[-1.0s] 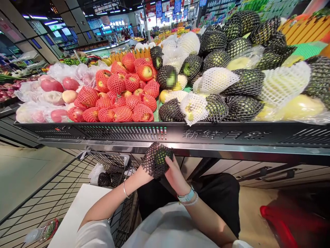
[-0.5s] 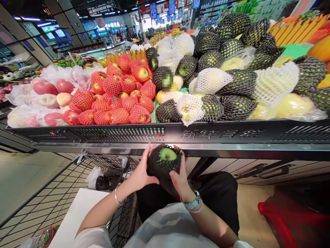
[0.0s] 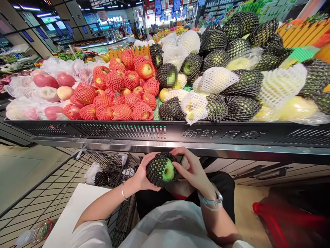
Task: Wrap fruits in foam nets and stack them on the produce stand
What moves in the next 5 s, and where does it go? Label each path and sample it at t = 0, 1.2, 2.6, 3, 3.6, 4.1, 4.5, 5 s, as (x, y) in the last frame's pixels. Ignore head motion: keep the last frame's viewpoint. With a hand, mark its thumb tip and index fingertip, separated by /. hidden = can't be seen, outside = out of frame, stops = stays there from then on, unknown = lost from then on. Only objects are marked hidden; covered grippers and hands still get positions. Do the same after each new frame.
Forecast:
green mango: (163, 169) (195, 142) (191, 81) stops
black foam net: (158, 169) (191, 141) (191, 81) stops
black foam net: (101, 179) (101, 179) (101, 179) (94, 155) (169, 160) (175, 160) (166, 161) (169, 156)
left hand: (162, 186)/(154, 156) (165, 175)/(158, 152) unknown
right hand: (175, 162)/(173, 157) (181, 150)/(201, 127) (191, 132)/(182, 121) (197, 149)/(187, 146) (191, 155)/(187, 154) (187, 160)/(190, 156) (177, 171)/(177, 171) (179, 171)/(170, 160)

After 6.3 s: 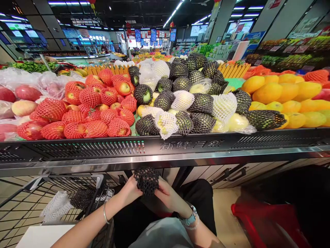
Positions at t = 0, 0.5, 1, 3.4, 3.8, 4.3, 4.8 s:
black foam net: (146, 180) (133, 169) (128, 166) (134, 170) (139, 175) (139, 176) (138, 178)
pale green mango in plastic wrap: (200, 87) (200, 87) (200, 87) (164, 163) (154, 173) (156, 169) (152, 174)
left hand: (142, 182)/(149, 182) (138, 171)/(140, 164) (136, 167)/(136, 159) (135, 178)/(142, 172) (136, 183)/(144, 179) unknown
right hand: (151, 187)/(142, 184) (142, 205)/(134, 183) (199, 83)/(201, 73) (161, 172)/(167, 156) (153, 183)/(154, 165) (159, 179)/(160, 156) (149, 186)/(153, 163)

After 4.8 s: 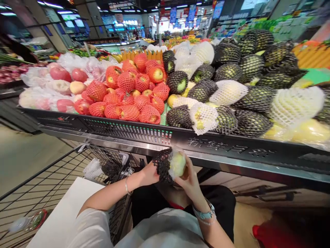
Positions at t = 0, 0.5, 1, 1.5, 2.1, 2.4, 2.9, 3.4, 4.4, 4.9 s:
black foam net: (163, 164) (163, 165) (166, 174) (166, 176) (161, 160) (161, 158) (163, 158) (165, 161) stops
pale green mango in plastic wrap: (176, 165) (171, 164) (175, 175) (173, 177) (165, 159) (163, 158) (164, 158) (165, 161) stops
right hand: (173, 175)/(180, 154) (179, 165)/(175, 154) (175, 170)/(173, 161) (176, 169)/(175, 164) (177, 169)/(175, 164) (172, 163)/(172, 158) (174, 162)/(175, 165) (173, 169)/(176, 177) (181, 167)/(178, 170) (169, 182)/(170, 182)

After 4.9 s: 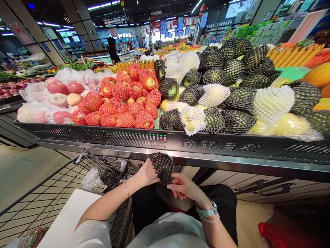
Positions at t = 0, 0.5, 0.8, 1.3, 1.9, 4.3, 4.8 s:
black foam net: (162, 167) (162, 163) (160, 164) (157, 164) (176, 163) (237, 82) (237, 82)
pale green mango in plastic wrap: (162, 167) (162, 163) (162, 163) (159, 163) (178, 162) (237, 82) (237, 82)
left hand: (161, 173)/(163, 171) (163, 171)/(163, 167) (162, 172)/(164, 169) (160, 171)/(161, 171) (168, 180)/(160, 149) unknown
right hand: (166, 185)/(168, 185) (171, 174)/(176, 179) (173, 174)/(176, 178) (174, 171)/(166, 158) (192, 166)/(177, 155) (211, 143)/(208, 129) (211, 154)/(204, 148)

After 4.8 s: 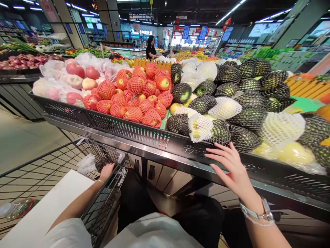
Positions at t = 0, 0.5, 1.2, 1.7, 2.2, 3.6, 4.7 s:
black foam net: (105, 164) (110, 162) (166, 168) (165, 173) (160, 177) (155, 155) (154, 151)
yellow mango: (175, 108) (175, 108) (175, 108) (175, 108) (175, 108) (173, 109) (199, 78)
left hand: (118, 170)/(117, 167) (112, 154)/(112, 154) (151, 172)/(159, 169) (151, 170)/(156, 155) (153, 181)/(146, 185) (153, 166)/(152, 166) (151, 162)/(154, 161)
right hand: (211, 163)/(205, 156) (214, 168)/(207, 164) (169, 179)/(165, 176) (162, 177)/(164, 167) (152, 187)/(158, 161) (172, 110)/(174, 104) (200, 71)/(197, 73)

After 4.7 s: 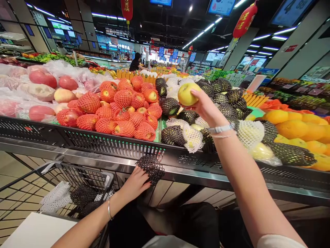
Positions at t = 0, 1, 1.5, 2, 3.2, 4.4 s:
black foam net: (151, 167) (145, 181) (145, 182) (152, 183) (160, 189) (158, 176)
yellow mango: (189, 94) (163, 181) (157, 181) hidden (160, 186) (157, 176)
left hand: (148, 180)/(151, 178) (150, 189)/(154, 185) unknown
right hand: (191, 89)/(186, 89) (160, 196)/(158, 169) (160, 202)/(164, 194) (174, 183)/(173, 180) (167, 205)/(170, 167) (154, 191)/(160, 160)

